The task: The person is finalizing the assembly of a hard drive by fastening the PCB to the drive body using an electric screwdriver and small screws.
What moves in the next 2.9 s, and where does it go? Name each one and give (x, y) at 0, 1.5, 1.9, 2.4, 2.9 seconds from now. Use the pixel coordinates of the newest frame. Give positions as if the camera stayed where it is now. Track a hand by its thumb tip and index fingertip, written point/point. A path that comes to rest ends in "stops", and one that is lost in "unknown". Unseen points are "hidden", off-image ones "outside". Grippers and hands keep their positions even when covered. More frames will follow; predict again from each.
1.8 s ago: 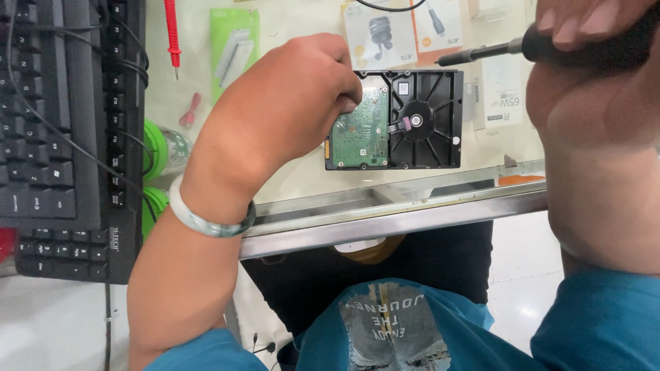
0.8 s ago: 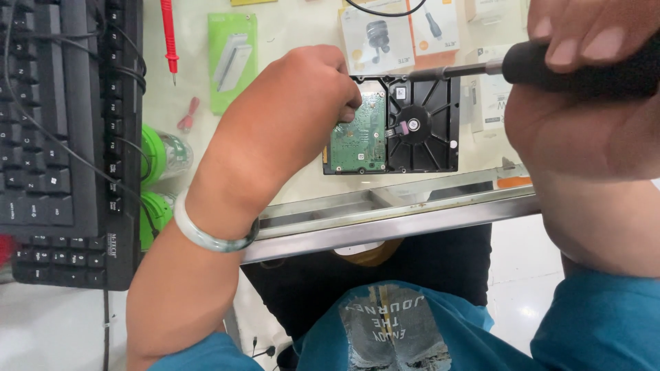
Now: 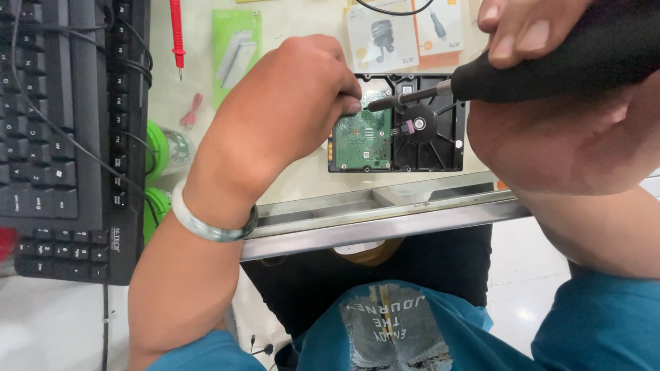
black electric screwdriver: (547, 70) (530, 96) (506, 79) (428, 71) (361, 63)
left hand: (345, 99)/(352, 104) (335, 94)/(349, 114) (333, 91)/(351, 106) (335, 92)/(355, 100) (342, 104)/(349, 110)
right hand: outside/(543, 55) (638, 165)/(562, 39) (567, 155)/(426, 86) unknown

